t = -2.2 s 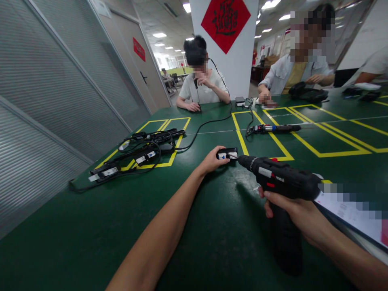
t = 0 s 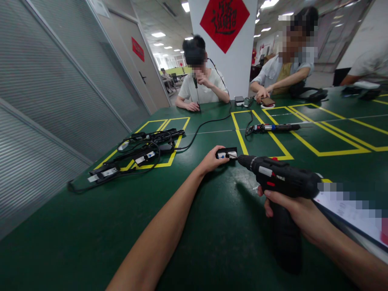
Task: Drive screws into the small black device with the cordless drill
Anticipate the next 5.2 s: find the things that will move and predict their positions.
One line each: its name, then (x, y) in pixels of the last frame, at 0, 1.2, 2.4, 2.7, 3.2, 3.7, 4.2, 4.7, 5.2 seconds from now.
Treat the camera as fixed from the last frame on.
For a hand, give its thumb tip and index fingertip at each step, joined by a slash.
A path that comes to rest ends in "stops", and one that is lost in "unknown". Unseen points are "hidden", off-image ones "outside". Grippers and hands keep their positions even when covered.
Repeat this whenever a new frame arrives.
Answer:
right hand: (268, 190)/(261, 193) (267, 190)/(262, 194) (266, 190)/(262, 195) (264, 191)/(259, 196) (263, 192)/(258, 197) (264, 191)/(266, 212) (263, 190)/(262, 207) (264, 191)/(258, 196) (268, 189)/(260, 190)

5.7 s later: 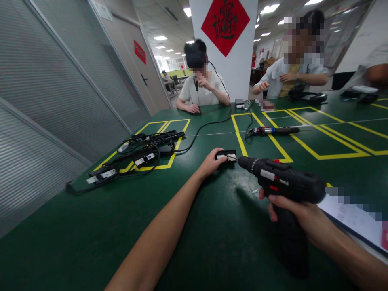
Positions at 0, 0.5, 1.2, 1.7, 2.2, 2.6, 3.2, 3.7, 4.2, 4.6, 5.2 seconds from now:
right hand: (272, 193)/(262, 196) (272, 191)/(265, 199) (270, 192)/(264, 199) (270, 192)/(263, 200) (271, 195)/(267, 205) (268, 195)/(261, 196) (269, 194)/(263, 202) stops

